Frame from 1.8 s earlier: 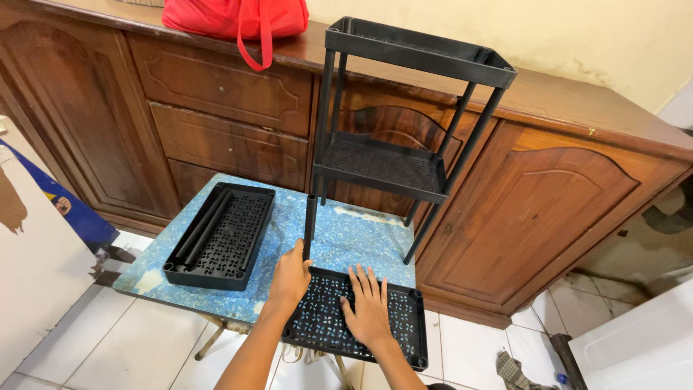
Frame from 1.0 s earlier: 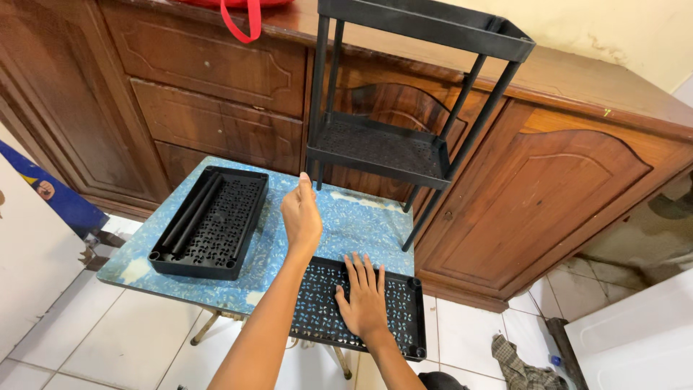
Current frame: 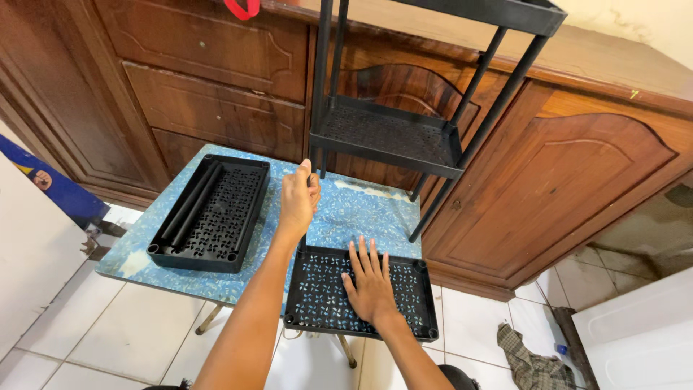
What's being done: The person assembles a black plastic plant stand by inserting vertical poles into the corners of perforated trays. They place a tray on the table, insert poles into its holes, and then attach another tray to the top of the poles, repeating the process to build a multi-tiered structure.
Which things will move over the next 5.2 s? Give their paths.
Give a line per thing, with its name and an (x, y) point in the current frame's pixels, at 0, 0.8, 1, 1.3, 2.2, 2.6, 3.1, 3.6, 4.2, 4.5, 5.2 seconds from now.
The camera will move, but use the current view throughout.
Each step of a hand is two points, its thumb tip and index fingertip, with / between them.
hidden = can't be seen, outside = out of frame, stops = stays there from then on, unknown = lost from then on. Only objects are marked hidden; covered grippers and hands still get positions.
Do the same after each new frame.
left hand: (303, 160)/(303, 196) (295, 185)/(321, 207) (311, 228)/(312, 233) (304, 257)/(297, 236) (304, 256)/(299, 238) (302, 256)/(302, 236) (301, 255)/(301, 236) (300, 254)/(300, 237) (303, 244)/(299, 237) (312, 198)/(309, 192) (300, 154)/(308, 191)
right hand: (345, 274)/(352, 242) (346, 274)/(353, 243) (344, 276)/(351, 244) (344, 276)/(350, 245) (327, 199)/(317, 188) (315, 161)/(309, 186) (305, 156)/(313, 192) (337, 264)/(343, 236) (340, 283)/(359, 245) stops

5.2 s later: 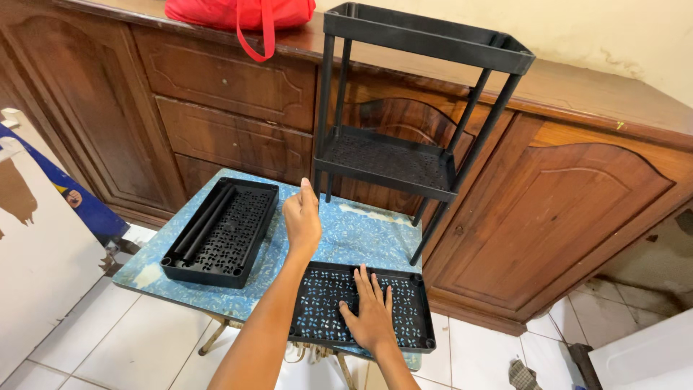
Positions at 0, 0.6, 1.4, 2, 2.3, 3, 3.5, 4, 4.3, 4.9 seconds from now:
black perforated plastic tray: (361, 305) (364, 307) (365, 310) (359, 297) (362, 290) (359, 284) (357, 289) (361, 295) stops
black plastic pole: hidden hidden hidden hidden hidden (264, 222) (267, 208) (280, 246) (281, 254) (292, 257)
left hand: (305, 180)/(310, 214) (304, 181)/(311, 214) (302, 308)/(295, 278) (275, 284)/(274, 263) (261, 262)/(259, 241) (269, 242)/(261, 236) (277, 241)/(269, 235) (295, 280)/(290, 262) (293, 286)/(291, 265) (314, 264)/(309, 263)
right hand: (342, 304)/(359, 269) (343, 305)/(355, 276) (343, 307)/(348, 302) (333, 305)/(344, 282) (335, 298)/(346, 274) (334, 293)/(345, 269) (318, 310)/(345, 274) (319, 318)/(344, 284) stops

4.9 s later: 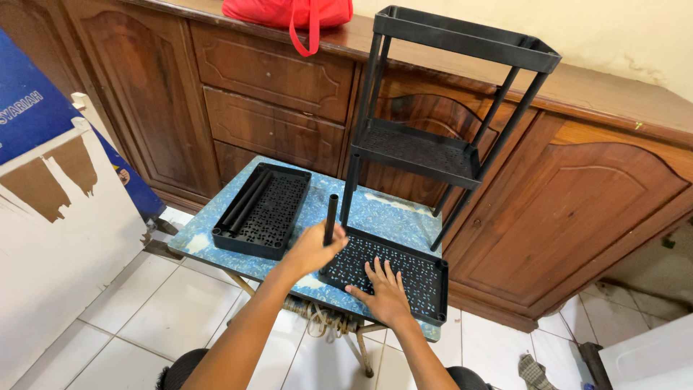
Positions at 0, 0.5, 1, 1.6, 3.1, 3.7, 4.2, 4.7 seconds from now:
left hand: (346, 240)/(341, 239) (333, 189)/(336, 220) (337, 193)/(341, 222) (333, 197)/(334, 223) (393, 142)/(375, 128) (394, 124)/(390, 112) (381, 164)/(372, 149) (395, 123)/(386, 100)

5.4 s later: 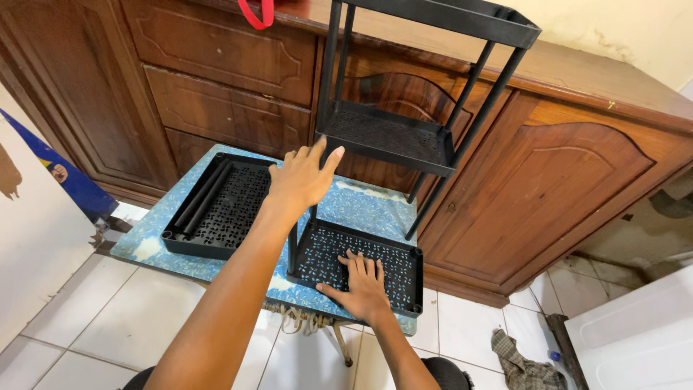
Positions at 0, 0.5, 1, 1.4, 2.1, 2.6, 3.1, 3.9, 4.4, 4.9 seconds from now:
black perforated plastic tray: (357, 266) (356, 266) (356, 266) (352, 270) (349, 283) (348, 264) (366, 248) (386, 220) (386, 214) (377, 219)
black plastic pole: (314, 211) (314, 211) (314, 211) (314, 211) (258, 238) (239, 241) (253, 292) (268, 345) (262, 316) (240, 331)
black plastic pole: (292, 243) (291, 243) (297, 209) (293, 229) (280, 206) (270, 215) hidden hidden hidden hidden
left hand: (340, 151)/(321, 137) (331, 162)/(317, 142) (287, 163)/(318, 182) (280, 184)/(314, 206) (301, 220)/(295, 204) (296, 236)/(285, 221) (290, 183)/(299, 201) (304, 171)/(295, 191) (310, 174)/(308, 174) (327, 130)/(311, 108)
right hand: (317, 289)/(344, 257) (317, 295)/(344, 256) (319, 296)/(343, 255) (329, 310)/(338, 263) (360, 302)/(343, 275) (357, 259)/(352, 223) (340, 281)/(357, 203) (382, 264)/(339, 220) (374, 256)/(339, 209) (392, 254)/(338, 209)

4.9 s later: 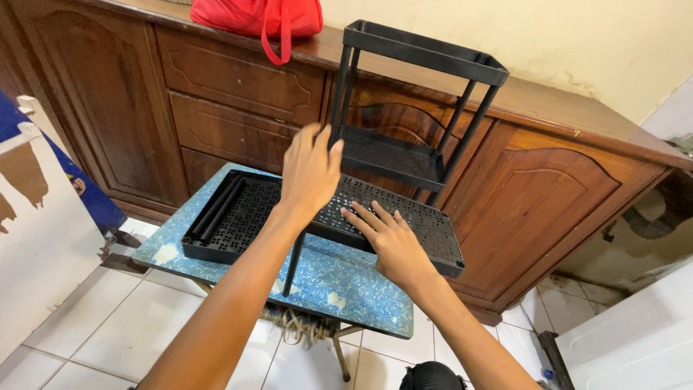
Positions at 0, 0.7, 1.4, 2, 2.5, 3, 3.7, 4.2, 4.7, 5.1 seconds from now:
black perforated plastic tray: (379, 220) (382, 225) (382, 268) (377, 260) (372, 254) (363, 263) (358, 273) stops
black plastic pole: (293, 263) (292, 270) (280, 282) (281, 297) (312, 289) (311, 273) (317, 185) (325, 190) stops
black plastic pole: hidden hidden (291, 236) (297, 236) (326, 213) (323, 195) hidden hidden hidden (302, 263)
left hand: (339, 144)/(326, 127) (333, 155)/(325, 151) (305, 238)/(316, 224) (313, 224)/(321, 220) (328, 187)/(338, 217) (326, 192)/(319, 188) (337, 198)/(345, 204) (342, 185)/(332, 187) (365, 164)/(335, 135) (349, 182)/(327, 160)
right hand: (391, 251)/(345, 211) (389, 250)/(349, 208) (384, 243)/(375, 217) (346, 287)/(350, 248) (351, 295)/(345, 276) (341, 298)/(340, 291) (335, 298)/(334, 293) (350, 290)/(350, 269) stops

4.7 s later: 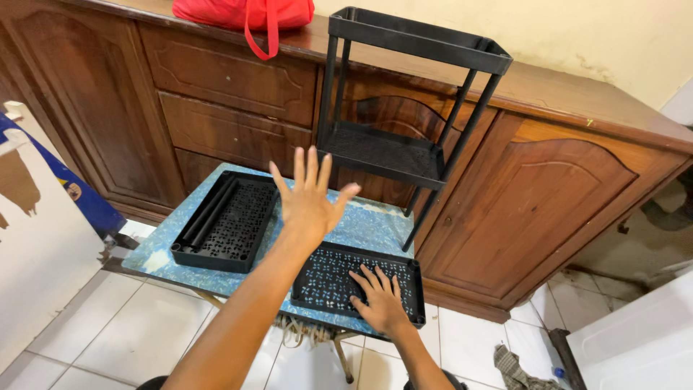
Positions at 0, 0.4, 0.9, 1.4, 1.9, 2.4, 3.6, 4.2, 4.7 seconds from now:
black plastic pole: hidden (296, 274) (296, 274) (297, 262) (298, 250) (303, 242) stops
left hand: (357, 168)/(325, 138) (343, 187)/(320, 163) (336, 193)/(316, 165) (310, 168)/(312, 170) (299, 212)/(310, 236) (305, 206)/(313, 239) (307, 207)/(304, 241) (302, 205)/(312, 231) (303, 204)/(305, 238)

